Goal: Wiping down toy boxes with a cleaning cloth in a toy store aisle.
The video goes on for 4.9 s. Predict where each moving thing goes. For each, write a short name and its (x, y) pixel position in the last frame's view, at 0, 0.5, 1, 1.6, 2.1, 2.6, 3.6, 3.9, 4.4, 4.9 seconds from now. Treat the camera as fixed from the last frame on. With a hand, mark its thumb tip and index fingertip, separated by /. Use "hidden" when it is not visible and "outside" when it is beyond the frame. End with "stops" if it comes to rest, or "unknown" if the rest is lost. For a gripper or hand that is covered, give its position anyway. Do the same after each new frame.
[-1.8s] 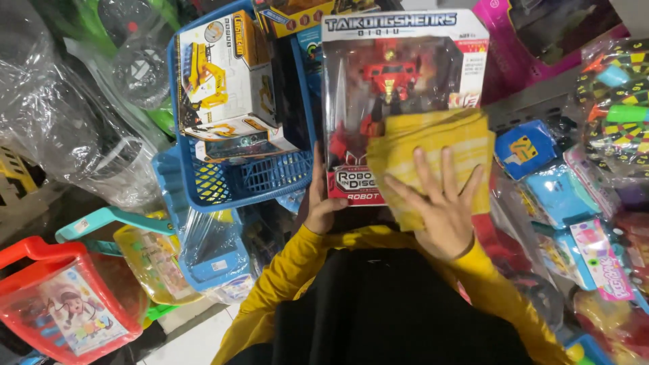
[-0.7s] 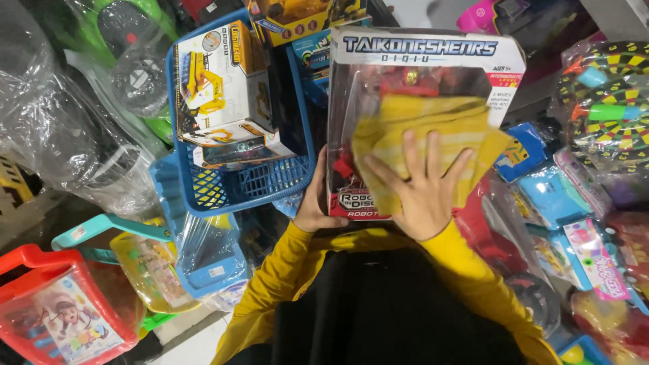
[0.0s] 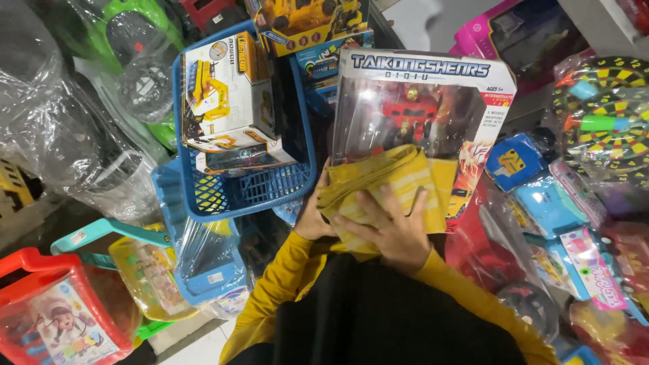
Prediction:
red robot toy box: (418, 134) (420, 140) (409, 147) (408, 148) (416, 147) (404, 142) (407, 139) (413, 143) (412, 141) (419, 144)
yellow cleaning cloth: (385, 193) (389, 202) (472, 182) (488, 115) (391, 120) (397, 152) (446, 190) (455, 171) (458, 101) (383, 111)
right hand: (371, 231)/(345, 217) (369, 238)/(349, 224) (422, 231)/(410, 199) (428, 187)/(407, 145) (377, 161)/(337, 113) (379, 206)/(347, 173) (407, 226)/(393, 203) (420, 209)/(399, 183) (397, 158)/(381, 119) (390, 147)/(346, 119)

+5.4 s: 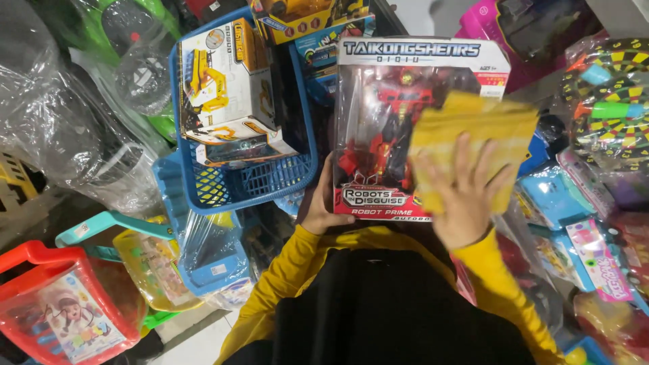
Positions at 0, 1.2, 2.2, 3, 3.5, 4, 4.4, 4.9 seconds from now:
red robot toy box: (416, 130) (417, 123) (469, 134) (448, 143) (416, 133) (415, 131) (425, 135) (459, 96)
yellow cleaning cloth: (472, 150) (493, 164) (454, 158) (557, 126) (592, 137) (501, 189) (488, 219) hidden
left hand: (354, 220)/(332, 152) (354, 217)/(330, 148) (372, 212)/(335, 129) (372, 222)/(333, 157) (328, 216)/(289, 144) (292, 192)/(304, 165) (313, 184)/(324, 160) (325, 155)/(324, 125)
right hand: (437, 199)/(422, 153) (452, 197)/(449, 166) (419, 214)/(388, 183) (454, 183)/(447, 135) (618, 168)/(617, 162) (543, 206)/(560, 197) (506, 207)/(519, 187) (472, 178)/(500, 147)

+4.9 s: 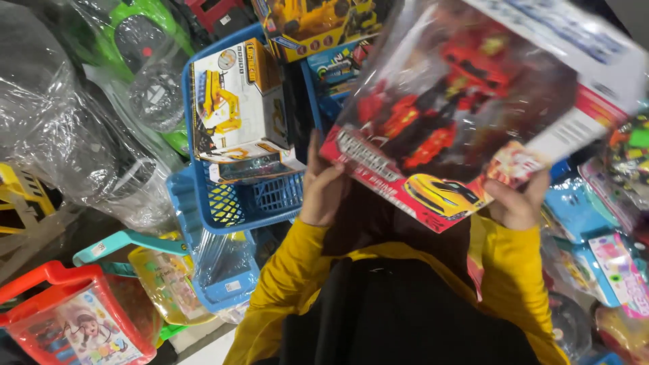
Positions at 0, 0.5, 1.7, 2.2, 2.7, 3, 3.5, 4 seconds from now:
red robot toy box: (477, 101) (500, 8) hidden hidden hidden hidden hidden hidden
left hand: (337, 165)/(334, 133) (278, 109)/(255, 68) (279, 51)/(265, 28) (272, 73)/(257, 55) (195, 166)/(199, 155) (168, 201)/(158, 191) (164, 204)/(155, 195) (191, 148)/(195, 138)
right hand: (490, 186)/(519, 153) (460, 91)/(538, 56) unknown

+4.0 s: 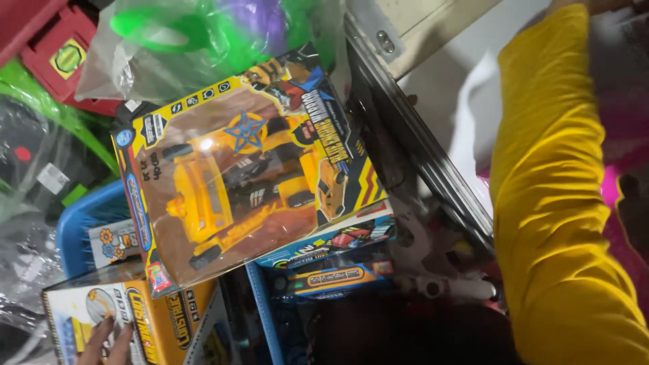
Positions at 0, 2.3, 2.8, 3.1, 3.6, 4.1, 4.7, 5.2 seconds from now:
yellow cleaning cloth: hidden outside outside outside outside (520, 343) (520, 338) outside
Captain America figure box: hidden hidden (522, 281) outside outside outside outside outside
left hand: (125, 338)/(127, 327) outside outside/(411, 359) outside outside outside outside outside

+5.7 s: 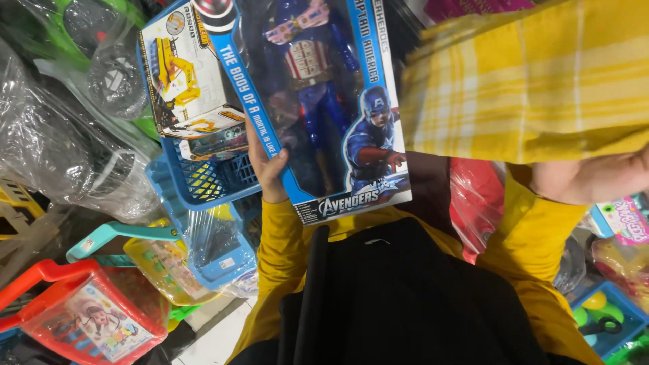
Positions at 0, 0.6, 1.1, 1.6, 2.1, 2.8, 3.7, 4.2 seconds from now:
yellow cleaning cloth: (527, 86) (432, 106) (448, 94) (491, 65) (522, 30) (543, 37) (552, 10) (458, 114)
Captain America figure box: (314, 91) (303, 94) (316, 98) (376, 90) (394, 102) (405, 104) (402, 102) (364, 88)
left hand: (286, 154)/(253, 106) (275, 157)/(243, 113) (285, 155)/(253, 106) (328, 153)/(308, 81) (324, 158)/(310, 86) (324, 175)/(316, 98) (329, 178)/(318, 90) (319, 169)/(299, 84)
right hand: outside/(634, 83) (402, 155)/(405, 105) (452, 129)/(458, 101) (453, 116)/(457, 96) (461, 91)/(470, 71) (471, 108)/(498, 53) (479, 79)/(487, 58) (430, 138)/(476, 73)

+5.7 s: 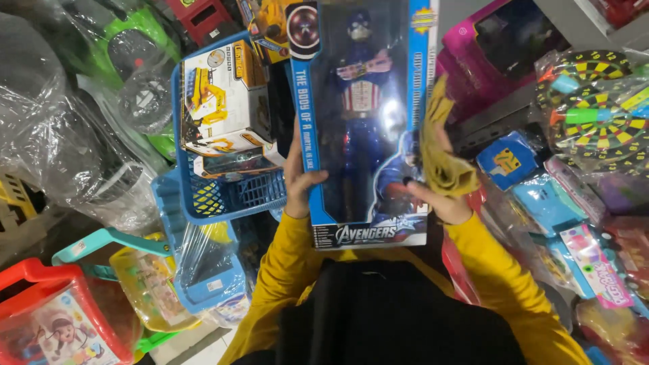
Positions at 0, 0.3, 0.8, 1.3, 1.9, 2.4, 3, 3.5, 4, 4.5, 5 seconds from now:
yellow cleaning cloth: (444, 144) (499, 109) (435, 172) (531, 120) (526, 96) (515, 163) (529, 143) (546, 168) (560, 132) (528, 183) (558, 148)
Captain America figure box: (365, 120) (400, 144) (333, 100) (369, 135) (387, 169) (366, 158) (375, 171) (383, 179) (397, 186) (372, 158) (396, 196)
left hand: (329, 187)/(319, 120) (342, 200)/(338, 127) (310, 168)/(287, 106) (246, 153)/(225, 109) (279, 167)/(278, 134) (271, 180)/(256, 140) (284, 204)/(257, 142) (279, 205)/(271, 145) (279, 205)/(271, 142) (266, 203)/(258, 141) (272, 207)/(268, 147)
right hand: (414, 181)/(448, 120) (456, 149)/(471, 121) (417, 205)/(428, 160) (494, 174)/(507, 124) (517, 151)/(518, 110) (496, 182)/(502, 153) (505, 179)/(517, 137) (521, 199)/(534, 150) (530, 184)/(515, 155) (510, 217)/(523, 160) (522, 190)/(529, 151)

